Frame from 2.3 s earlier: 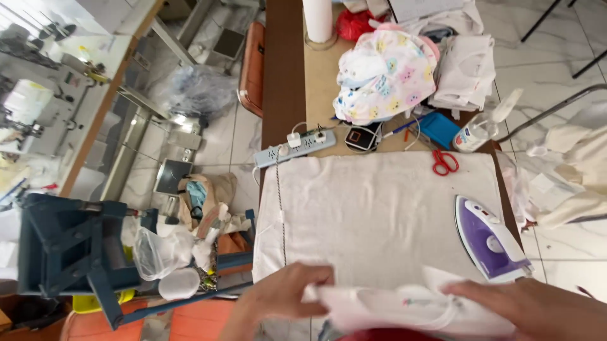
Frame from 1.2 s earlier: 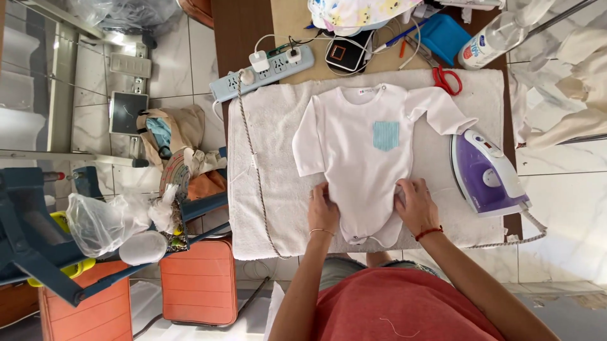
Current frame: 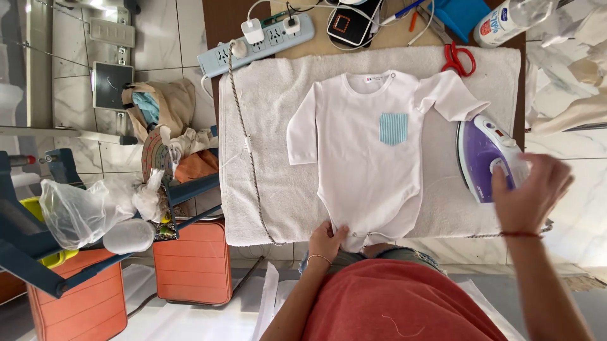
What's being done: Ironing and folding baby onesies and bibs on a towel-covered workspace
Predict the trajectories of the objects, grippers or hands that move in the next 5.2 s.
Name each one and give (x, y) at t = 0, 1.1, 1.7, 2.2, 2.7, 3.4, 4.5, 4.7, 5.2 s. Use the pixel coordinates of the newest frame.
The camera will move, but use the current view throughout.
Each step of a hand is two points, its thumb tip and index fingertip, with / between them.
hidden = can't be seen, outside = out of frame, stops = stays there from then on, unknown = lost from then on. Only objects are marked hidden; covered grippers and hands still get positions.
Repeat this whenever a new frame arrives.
purple and white iron: (491, 159) (377, 143) (377, 167) (372, 178) (366, 177) (342, 131) (395, 165) (396, 128) (398, 125)
left hand: (346, 226)/(333, 238) (404, 199)/(400, 198) (314, 222)/(313, 227) (283, 204)/(280, 212) stops
right hand: (497, 168)/(513, 157) (362, 152)/(363, 125) (367, 180)/(366, 158) (364, 199)/(362, 176) (354, 187)/(357, 162) (332, 119)/(347, 100) (388, 166)/(400, 140) (397, 114)/(409, 99) (399, 107)/(411, 92)

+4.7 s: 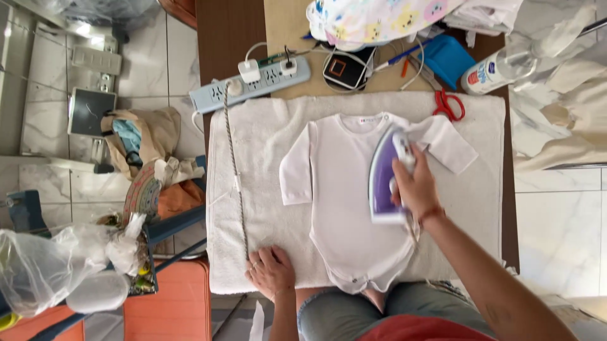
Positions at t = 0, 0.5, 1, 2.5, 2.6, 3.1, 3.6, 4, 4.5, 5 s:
purple and white iron: (391, 175) (392, 173) (378, 190) (372, 168) (366, 177) (357, 200) (355, 221) (376, 250) (359, 253) (500, 240)
left hand: (271, 249)/(270, 260) (272, 250)/(271, 261) (273, 248)/(272, 259) (276, 252)/(274, 259) (275, 252)/(274, 261) (275, 250)/(272, 259) (274, 251)/(272, 259) (274, 251)/(271, 259) (276, 250)/(273, 256) (329, 230)/(319, 226)
right hand: (395, 166)/(404, 150) (396, 159)/(406, 143) (377, 177)/(385, 159) (361, 171)/(361, 146) (356, 181)/(353, 156) (349, 205)/(344, 176) (357, 240)/(346, 216) (375, 277)/(348, 258) (352, 275)/(336, 245) (494, 229)/(496, 204)

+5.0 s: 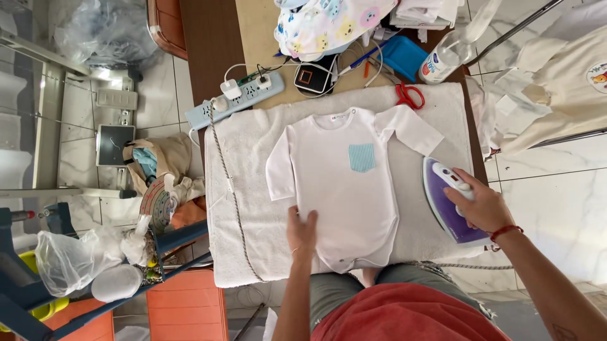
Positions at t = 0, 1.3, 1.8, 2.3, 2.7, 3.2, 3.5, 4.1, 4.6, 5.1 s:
white baby onesie with teal pocket: (343, 185) (290, 200) (288, 200) (288, 200) (332, 214) (366, 224) (366, 219) (349, 219) stops
purple and white iron: (455, 201) (402, 210) (391, 207) (396, 191) (417, 166) (419, 161) (438, 173) (351, 141) (352, 146) (383, 146)
left hand: (310, 213)/(302, 211) (343, 175)/(334, 164) (334, 164)/(323, 158) (333, 165)/(323, 159) (413, 224)/(407, 216) (327, 178)/(332, 167) (349, 137)/(350, 134) (300, 138)/(295, 136) (282, 165)/(274, 172) (294, 173)/(286, 175)
right hand: (447, 191)/(451, 170) (401, 224)/(393, 198) (384, 219)/(376, 195) (388, 192)/(385, 170) (412, 157)/(414, 139) (414, 154)/(416, 135) (430, 162)/(433, 144) (340, 139)/(346, 120) (341, 144)/(349, 125) (374, 141)/(380, 121)

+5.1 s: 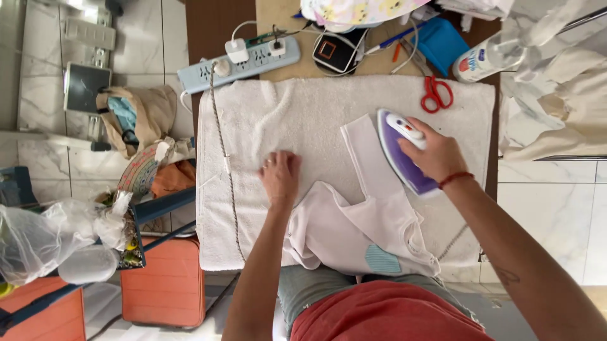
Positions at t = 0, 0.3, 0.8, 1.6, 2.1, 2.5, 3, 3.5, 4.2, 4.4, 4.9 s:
white baby onesie with teal pocket: (356, 230) (363, 232) (365, 226) (348, 195) (345, 193) (345, 191) (345, 191) (345, 191) (345, 191) (345, 191) (340, 194)
purple and white iron: (408, 152) (459, 164) (468, 166) (468, 166) (462, 164) (407, 185) (355, 231) (332, 234) (405, 238) (447, 217) (489, 205)
left hand: (300, 161)/(291, 163) (328, 196)/(319, 180) (314, 207)/(302, 199) (280, 243)/(290, 243) (396, 240)/(389, 221) (344, 230)/(351, 217) (269, 235)/(249, 220) (249, 223)/(245, 223) (308, 204)/(310, 189) (320, 191)/(318, 162) (323, 260)/(317, 247)
right hand: (400, 144)/(409, 122) (457, 154)/(469, 128) (402, 168)/(419, 175) (424, 256)/(413, 257) (463, 159)/(495, 139) (406, 192)/(410, 164) (347, 253)/(335, 235) (316, 253)/(306, 231) (397, 259)/(385, 235) (445, 220)/(451, 192) (423, 255)/(435, 237)

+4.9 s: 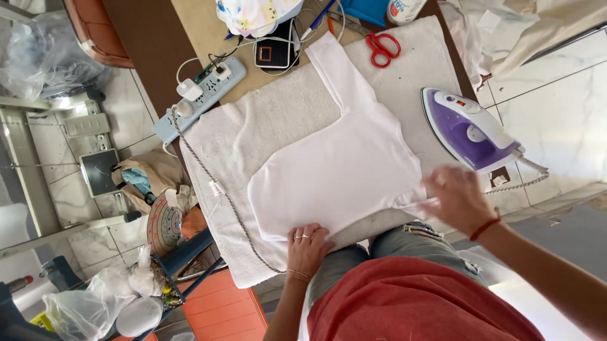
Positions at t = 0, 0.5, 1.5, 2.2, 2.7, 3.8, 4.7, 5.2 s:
white baby onesie with teal pocket: (337, 175) (331, 161) (331, 166) (330, 167) (342, 162) (342, 179) (337, 180) (331, 182)
left hand: (336, 241)/(326, 231) (313, 198)/(306, 188) (333, 184)/(322, 181) (339, 199)/(320, 174) (284, 161)/(272, 153) (330, 169)/(311, 168) (318, 177)/(296, 159) (272, 193)/(257, 196)
right hand: (426, 201)/(432, 180) (406, 136)/(401, 133) (406, 162)/(402, 158) (375, 186)/(371, 157) (356, 105)/(362, 91) (390, 154)/(382, 147) (347, 158)/(352, 148) (394, 155)/(396, 160)

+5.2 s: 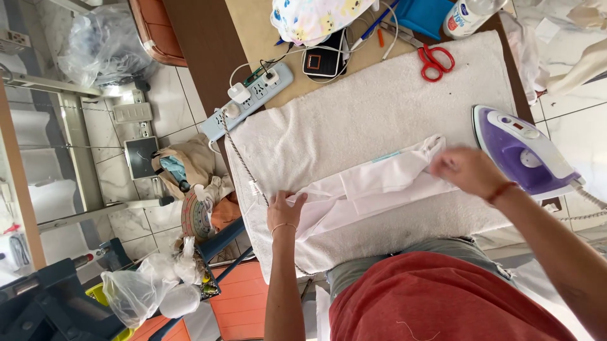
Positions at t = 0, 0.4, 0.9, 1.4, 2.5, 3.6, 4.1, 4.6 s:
white baby onesie with teal pocket: (365, 189) (373, 190) (382, 181) (404, 179) (406, 182) outside outside outside
left hand: (308, 196)/(292, 197) (319, 213)/(303, 214) (318, 212)/(305, 208) (379, 195)/(352, 179) (387, 192)/(361, 176) unknown
right hand: (439, 172)/(441, 177) (387, 204)/(375, 187) (429, 162)/(414, 159) (403, 184)/(395, 180) (418, 173)/(423, 146) outside (423, 10)/(430, 2) (403, 178)/(396, 170)

